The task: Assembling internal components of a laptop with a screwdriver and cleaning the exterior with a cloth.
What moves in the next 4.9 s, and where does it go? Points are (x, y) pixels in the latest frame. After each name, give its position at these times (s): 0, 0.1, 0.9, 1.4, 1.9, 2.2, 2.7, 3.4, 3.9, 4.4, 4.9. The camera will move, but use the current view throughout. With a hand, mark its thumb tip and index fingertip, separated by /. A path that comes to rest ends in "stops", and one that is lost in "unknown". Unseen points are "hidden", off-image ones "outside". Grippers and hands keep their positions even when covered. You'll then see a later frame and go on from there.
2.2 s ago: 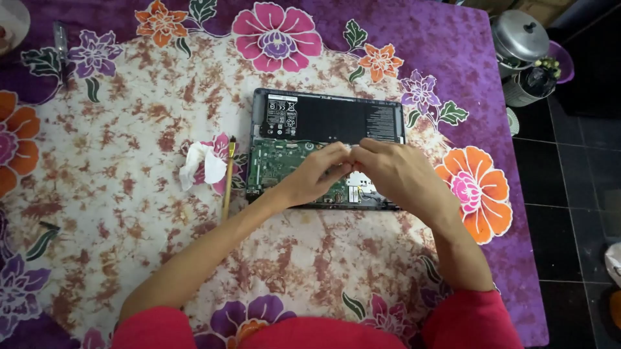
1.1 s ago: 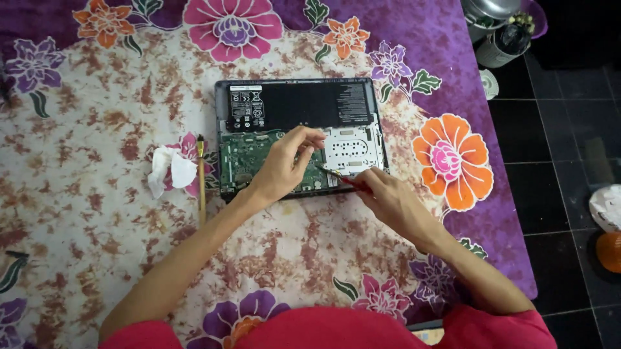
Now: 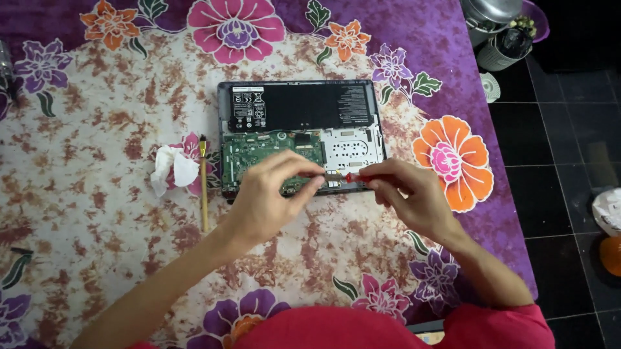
red-handled screwdriver: (355, 177) (356, 175) (344, 151) (331, 158) (341, 149) (339, 150) (340, 151) (316, 156) (310, 168) stops
left hand: (319, 180)/(321, 177) (322, 178)/(321, 173) (302, 149)/(305, 149) (283, 135)/(288, 131) (283, 151)/(285, 150) (285, 150)/(284, 151) (286, 148)/(286, 151) (282, 162)/(280, 158) (287, 200)/(290, 186) stops
right hand: (372, 181)/(362, 172) (373, 178)/(365, 168) (354, 153)/(344, 153) (354, 160)/(339, 162) (360, 150)/(350, 151) (360, 149)/(348, 151) (359, 153)/(350, 153) (322, 161)/(316, 150) (304, 170)/(300, 163) (305, 173)/(300, 167) (305, 175)/(299, 168)

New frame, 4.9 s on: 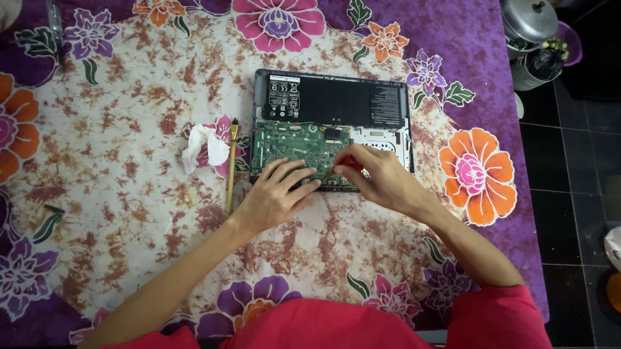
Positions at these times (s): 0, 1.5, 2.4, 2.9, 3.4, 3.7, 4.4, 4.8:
red-handled screwdriver: (343, 166) (331, 170) (331, 168) (336, 168) (348, 161) (365, 144) (361, 150) (360, 150)
left hand: (315, 193)/(318, 182) (333, 177)/(336, 171) (335, 178)/(337, 173) (343, 176)/(339, 170) (337, 158)/(342, 150) (318, 142)/(327, 142) (327, 160)/(329, 158) (324, 152)/(326, 152)
right hand: (337, 170)/(332, 162) (332, 173)/(329, 171) (333, 173)/(334, 167) (338, 171)/(346, 169) (344, 161)/(349, 158) (384, 132)/(378, 130) (380, 141)/(372, 140) (371, 147)/(363, 139)

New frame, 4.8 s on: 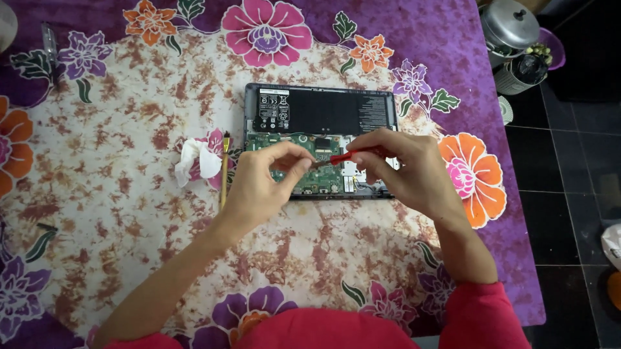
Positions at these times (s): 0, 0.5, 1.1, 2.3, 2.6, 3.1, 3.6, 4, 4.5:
red-handled screwdriver: (345, 157) (359, 143) (357, 150) (356, 162) (373, 146) (356, 131) (308, 152) (294, 167) (280, 164)
left hand: (311, 161)/(313, 161) (304, 149)/(308, 148) (307, 152)/(309, 150) (322, 166)/(321, 154) (328, 174)/(324, 156) (342, 206)/(341, 172) (339, 209)/(346, 179) (338, 209)/(346, 185) (337, 208)/(345, 186)
right hand: (355, 154)/(348, 146) (376, 148)/(371, 141) (370, 152)/(363, 149) (359, 169)/(350, 160) (375, 155)/(368, 142) (361, 135)/(353, 128) (311, 153)/(306, 144) (295, 168)/(292, 162) (284, 164)/(280, 157)

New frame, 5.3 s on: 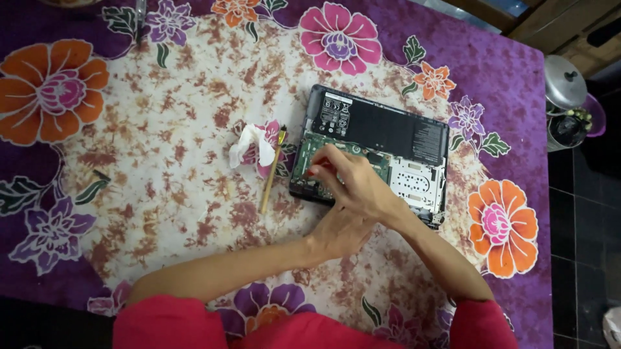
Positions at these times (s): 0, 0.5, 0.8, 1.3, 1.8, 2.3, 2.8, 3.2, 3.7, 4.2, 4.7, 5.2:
red-handled screwdriver: (313, 171) (315, 171) (313, 172) (311, 168) (290, 166) (299, 169) (301, 164) (300, 167) (306, 168) (312, 167) (326, 170) (388, 176)
left hand: (374, 225)/(389, 205) (373, 227)/(390, 206) (369, 225)/(385, 209) (332, 240)/(336, 242) (297, 170)/(287, 156) (306, 174)/(293, 163) (309, 173)/(295, 160) (304, 172)/(291, 156) (311, 179)/(294, 149) (319, 181)/(309, 144) (326, 179)/(322, 146) (338, 160)/(353, 156)
right hand: (312, 171)/(312, 167) (315, 170)/(313, 167) (310, 174)/(308, 170) (306, 167)/(313, 169) (284, 165)/(297, 166) (308, 167)/(303, 168) (307, 164)/(314, 164) (303, 170)/(307, 168) (305, 172)/(311, 169) (310, 173)/(321, 170) (317, 174)/(328, 169) (407, 176)/(401, 175)

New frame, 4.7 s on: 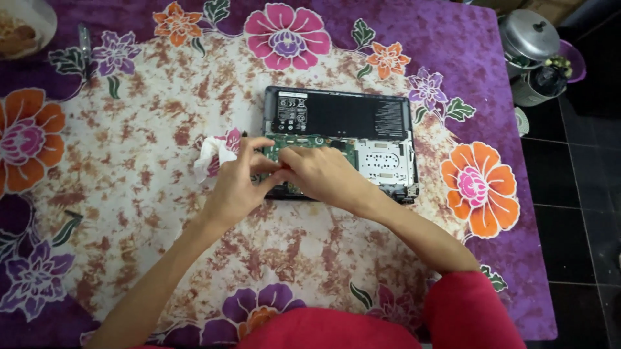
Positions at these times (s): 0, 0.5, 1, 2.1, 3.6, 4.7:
red-handled screwdriver: (284, 167) (338, 161) (356, 167) (362, 149) (365, 154) (362, 149)
left hand: (286, 176)/(275, 145) (281, 155)/(296, 148) (325, 172)/(327, 169) (334, 149)/(333, 149) (341, 150)/(345, 152) (300, 133)/(308, 127)
right hand: (277, 173)/(287, 165) (355, 157)/(350, 158) (375, 163)/(368, 162) (380, 149)/(377, 149) (386, 154)/(383, 161) (376, 157)/(378, 151)

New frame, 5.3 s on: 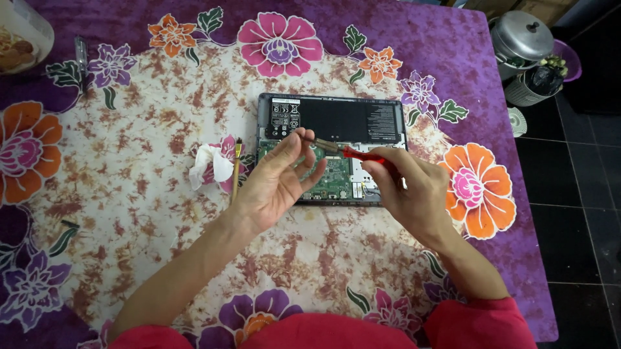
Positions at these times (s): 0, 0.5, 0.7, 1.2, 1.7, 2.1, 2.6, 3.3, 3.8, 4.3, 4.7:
red-handled screwdriver: (352, 153) (354, 153) (352, 155) (324, 166) (297, 175) (294, 175) (292, 173) (289, 176) (285, 179) (282, 181) (285, 175)
left hand: (294, 139)/(303, 132) (297, 140)/(305, 131) (296, 142)/(304, 133) (289, 179)/(293, 145) (285, 182)/(292, 154) (285, 182)/(291, 155) (285, 182)/(289, 154) (293, 180)/(277, 162) (291, 183)/(282, 159) (290, 186)/(294, 148) (287, 178)/(287, 141)
right hand: (369, 157)/(366, 153) (371, 160)/(370, 156) (368, 162)/(368, 154) (320, 170)/(317, 160) (289, 182)/(288, 174) (286, 182)/(284, 174) (284, 181)/(284, 177) (287, 176)/(281, 172) (288, 186)/(285, 178) (274, 187)/(276, 179) (282, 178)/(294, 173)

